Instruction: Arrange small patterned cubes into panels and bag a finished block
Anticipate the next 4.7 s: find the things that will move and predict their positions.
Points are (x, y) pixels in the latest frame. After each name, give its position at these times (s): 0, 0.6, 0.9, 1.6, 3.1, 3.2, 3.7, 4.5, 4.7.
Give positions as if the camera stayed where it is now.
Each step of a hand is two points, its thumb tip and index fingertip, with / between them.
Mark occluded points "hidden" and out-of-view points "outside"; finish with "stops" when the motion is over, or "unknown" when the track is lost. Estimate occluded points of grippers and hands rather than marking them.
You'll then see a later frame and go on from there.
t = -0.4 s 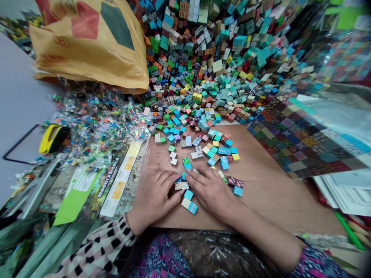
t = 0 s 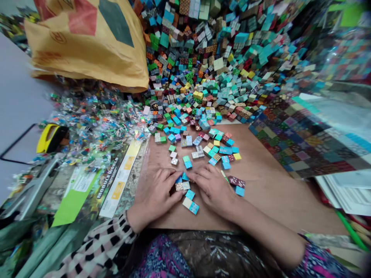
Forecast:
patterned cube panel: (183, 186) (182, 186) (184, 186) (182, 184) (186, 187) (186, 187) (186, 188) (191, 194) (191, 194)
cream and blue cube strip: (191, 205) (191, 205) (191, 205) (198, 200) (199, 194) (199, 194) (208, 186) (209, 189) (210, 189)
left hand: (183, 191)/(183, 173) (183, 189)/(186, 174) (183, 189)/(187, 176) (181, 190)/(188, 176) (186, 191)/(190, 177) (187, 192)/(191, 177) (188, 193)/(190, 178) (194, 199)/(195, 186) (193, 198)/(194, 185)
right hand: (197, 183)/(185, 176) (194, 181)/(184, 179) (196, 186)/(187, 182) (200, 201)/(197, 189) (194, 199)/(199, 195) (196, 198)/(200, 196) (204, 191)/(205, 184) (212, 192)/(203, 180) (208, 191)/(203, 181)

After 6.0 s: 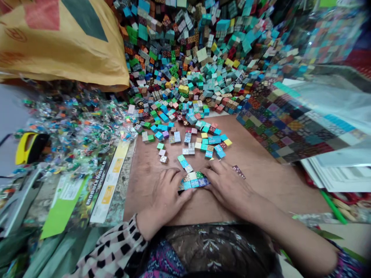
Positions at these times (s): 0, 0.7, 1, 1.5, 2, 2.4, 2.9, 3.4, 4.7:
patterned cube panel: (192, 183) (201, 182) (204, 180) (198, 179) (199, 179) (198, 178) (199, 179) (197, 177) (196, 176)
maroon patterned cube pair: (238, 171) (238, 173) (234, 181) (233, 180) (232, 175) (232, 177) (234, 180) (235, 177) (220, 177)
blue cube: hidden (235, 179) (228, 183) (227, 183) (226, 177) (226, 178) (225, 178) (244, 160) hidden
left hand: (191, 188)/(187, 175) (203, 190)/(200, 173) (204, 186)/(203, 173) (214, 190)/(217, 176) (211, 184)/(218, 178) stops
right hand: (206, 181)/(202, 175) (239, 181)/(227, 161) (226, 185)/(216, 172) (229, 186)/(227, 176) (225, 180)/(222, 172) (227, 183)/(226, 178) (229, 184)/(228, 177) (246, 162)/(248, 159) (217, 161)/(217, 161)

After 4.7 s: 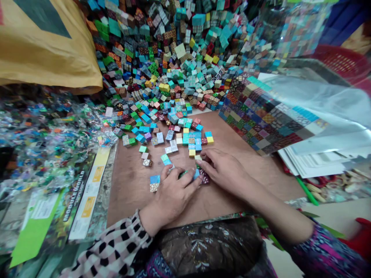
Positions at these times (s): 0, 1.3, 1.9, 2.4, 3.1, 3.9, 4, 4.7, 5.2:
patterned cube panel: (181, 178) (180, 180) (169, 184) (165, 186) (171, 186) (171, 186) (171, 186) (174, 182) (182, 181)
mint and blue cube pair: (166, 160) (168, 164) (164, 162) (154, 175) (154, 176) (154, 176) (154, 176) (156, 175) hidden
green and white cube strip: (145, 156) (145, 156) (145, 156) (145, 156) (146, 156) (147, 163) (147, 164) (161, 163) (177, 162)
left hand: (195, 183)/(202, 178) (161, 168)/(170, 158) (161, 189)/(154, 175) (161, 191)/(153, 170) (152, 189)/(153, 173) (144, 168)/(147, 162) (145, 168)/(147, 161) (163, 193)/(153, 166) (170, 193)/(166, 169)
right hand: (200, 161)/(201, 160) (196, 159)/(191, 162) (169, 164)/(168, 162) (162, 173)/(157, 173) (146, 163)/(150, 158) (154, 166)/(145, 163) (151, 167)/(145, 162) (172, 162)/(170, 167) (185, 164)/(180, 164)

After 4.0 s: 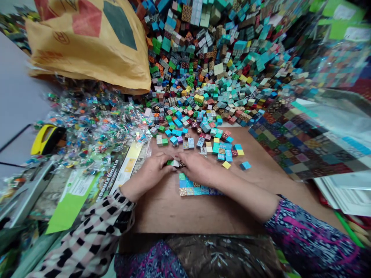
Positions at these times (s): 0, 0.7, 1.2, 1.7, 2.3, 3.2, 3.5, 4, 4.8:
patterned cube panel: (198, 189) (201, 186) (206, 187) (207, 185) (212, 185) (216, 187) (215, 186) (217, 186) (210, 183)
blue cube: (245, 165) (245, 165) (245, 165) (245, 165) hidden hidden hidden (243, 169) (240, 173)
green and white cube strip: (176, 163) (192, 165) (206, 167) (210, 175) stops
left hand: (173, 166)/(176, 161) (193, 194)/(184, 166) (197, 196)/(194, 172) (198, 196)/(196, 174) (208, 196)/(203, 174) (219, 195)/(214, 174) (219, 195)/(216, 172) (228, 194)/(229, 174) (234, 191)/(240, 181)
right hand: (181, 167)/(174, 161) (203, 166)/(200, 170) (215, 170)/(208, 170) (221, 174)/(210, 178) (211, 156)/(202, 155) (236, 176)/(227, 175) (242, 166)/(229, 165) (246, 170)/(238, 169) (242, 168)/(226, 165)

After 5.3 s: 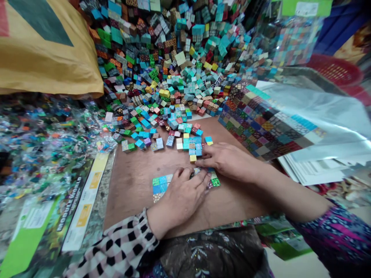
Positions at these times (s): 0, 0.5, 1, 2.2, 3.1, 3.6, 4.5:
left hand: (206, 189)/(210, 176) (205, 190)/(210, 176) (158, 188)/(151, 168) (145, 182)/(152, 173) (155, 179)/(161, 171) (206, 158)/(209, 148) (198, 153)/(201, 149)
right hand: (205, 167)/(195, 167) (215, 161)/(211, 160) (226, 168)/(224, 166) (223, 169)/(219, 163) (213, 159)/(204, 133) (210, 158)/(203, 138) (211, 144)/(208, 129)

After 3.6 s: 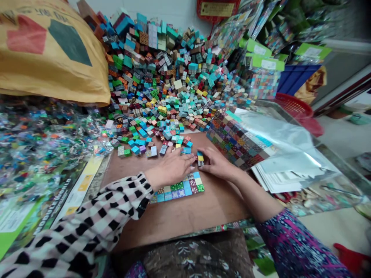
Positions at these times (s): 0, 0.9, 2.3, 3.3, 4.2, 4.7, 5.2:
yellow and blue cube pair: (201, 158) (203, 149) (201, 153) (207, 168) (211, 171) (207, 182) (204, 185)
left hand: (194, 166)/(197, 158) (188, 162)/(191, 159) (192, 163)/(192, 159) (199, 159)/(197, 160) (188, 165)/(200, 150) (154, 201)/(154, 174) (151, 201)/(154, 179)
right hand: (198, 167)/(193, 149) (200, 155)/(198, 142) (196, 164)/(195, 149) (208, 170)/(209, 171) (208, 175)/(207, 164) (210, 188)/(203, 175) (200, 196)/(195, 179)

